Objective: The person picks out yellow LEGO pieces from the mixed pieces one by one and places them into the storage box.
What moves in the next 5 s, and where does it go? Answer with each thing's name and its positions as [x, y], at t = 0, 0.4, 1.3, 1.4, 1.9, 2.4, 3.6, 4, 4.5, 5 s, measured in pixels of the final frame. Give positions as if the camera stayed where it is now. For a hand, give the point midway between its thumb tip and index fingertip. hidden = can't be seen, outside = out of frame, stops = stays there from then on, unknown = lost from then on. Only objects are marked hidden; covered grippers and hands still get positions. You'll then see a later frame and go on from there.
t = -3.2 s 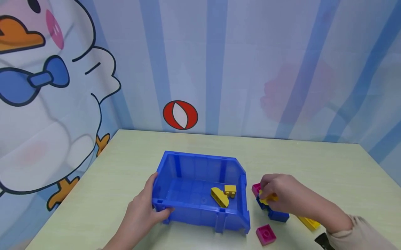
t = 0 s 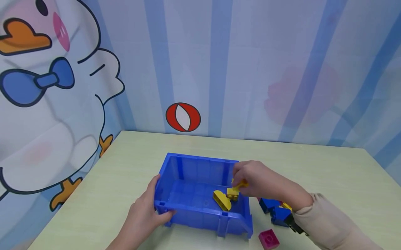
yellow sloped LEGO piece: [241, 185] [237, 185] [226, 187] [225, 187] [222, 187] [216, 190] [208, 194] [207, 196] [204, 199] [203, 201]
right hand: [232, 186] [228, 186] [220, 187] [219, 187] [215, 187] [210, 189] [203, 193] [202, 195] [200, 197] [199, 199]

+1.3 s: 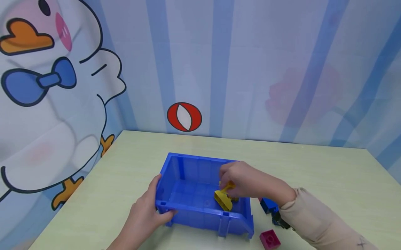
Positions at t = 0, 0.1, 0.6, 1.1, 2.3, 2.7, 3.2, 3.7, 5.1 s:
yellow sloped LEGO piece: [227, 187] [227, 187] [223, 188] [218, 190] [210, 194] [208, 196] [205, 199] [204, 202] [203, 203]
right hand: [221, 187] [220, 187] [216, 187] [211, 189] [204, 194] [203, 195] [201, 197] [200, 199] [197, 199]

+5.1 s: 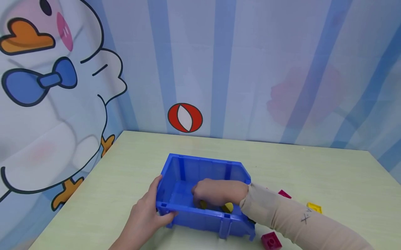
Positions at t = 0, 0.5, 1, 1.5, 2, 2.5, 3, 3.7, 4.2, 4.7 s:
right hand: [198, 200] [199, 200] [201, 199] [202, 194] [205, 191] [208, 187] [209, 186] [213, 184] [216, 182] [220, 180]

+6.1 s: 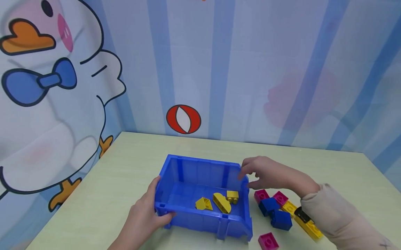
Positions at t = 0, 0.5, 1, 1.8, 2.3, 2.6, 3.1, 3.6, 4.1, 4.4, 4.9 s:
right hand: [239, 181] [246, 183] [254, 186] [264, 194] [269, 197] [270, 198] [271, 201] [275, 202] [278, 203] stops

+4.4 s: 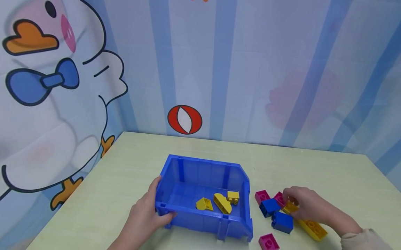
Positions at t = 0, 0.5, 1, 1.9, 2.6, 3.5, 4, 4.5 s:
small square yellow LEGO brick: [291, 208] [290, 207] [291, 206] [292, 204] [291, 201] [286, 194] [279, 189] [271, 185]
right hand: [279, 204] [279, 205] [278, 204] [279, 203] [278, 201] [274, 195] [266, 190] [260, 186]

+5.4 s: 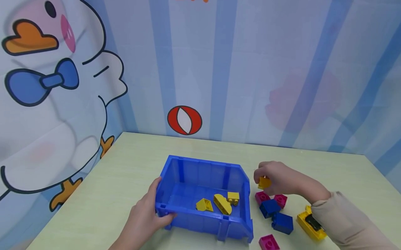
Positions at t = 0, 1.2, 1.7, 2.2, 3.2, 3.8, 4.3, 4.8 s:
small square yellow LEGO brick: [264, 183] [255, 181] [250, 180] [247, 181] [238, 181] [233, 181] [227, 182] [222, 182]
right hand: [254, 185] [247, 184] [243, 183] [240, 184] [232, 185] [227, 185] [222, 186] [217, 185]

